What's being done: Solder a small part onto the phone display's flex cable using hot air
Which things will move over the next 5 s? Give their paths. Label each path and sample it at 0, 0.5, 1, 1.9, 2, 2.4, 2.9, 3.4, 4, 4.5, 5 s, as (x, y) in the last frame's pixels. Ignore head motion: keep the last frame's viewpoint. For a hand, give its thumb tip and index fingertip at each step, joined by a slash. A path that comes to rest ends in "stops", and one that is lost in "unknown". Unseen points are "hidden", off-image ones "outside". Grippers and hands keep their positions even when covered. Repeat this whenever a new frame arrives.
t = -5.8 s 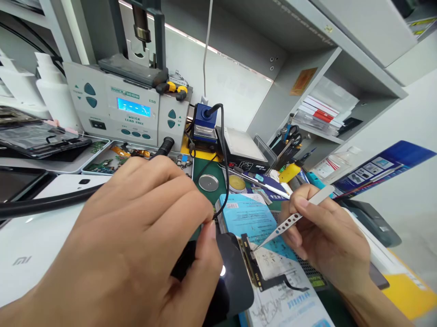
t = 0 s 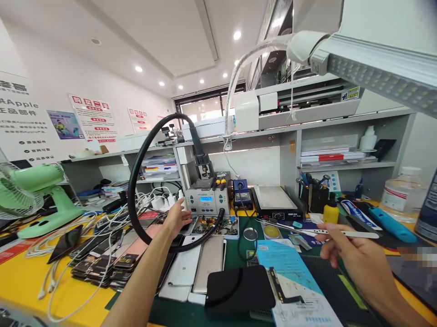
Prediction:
silver metal tweezers: (338, 233) (346, 232) (340, 233) (333, 234) (334, 234) (332, 234) stops
left hand: (186, 197)/(187, 201) (186, 190)/(187, 192) (189, 190)/(190, 192) (183, 187)/(190, 190) stops
right hand: (318, 227)/(325, 240) (325, 225)/(326, 235) (326, 224)/(324, 239) (316, 226)/(320, 237) (316, 226)/(320, 237) (318, 226)/(318, 237) (315, 225)/(317, 237) (318, 225)/(319, 236) (316, 225)/(319, 237) (316, 226)/(319, 237) (314, 226)/(314, 234)

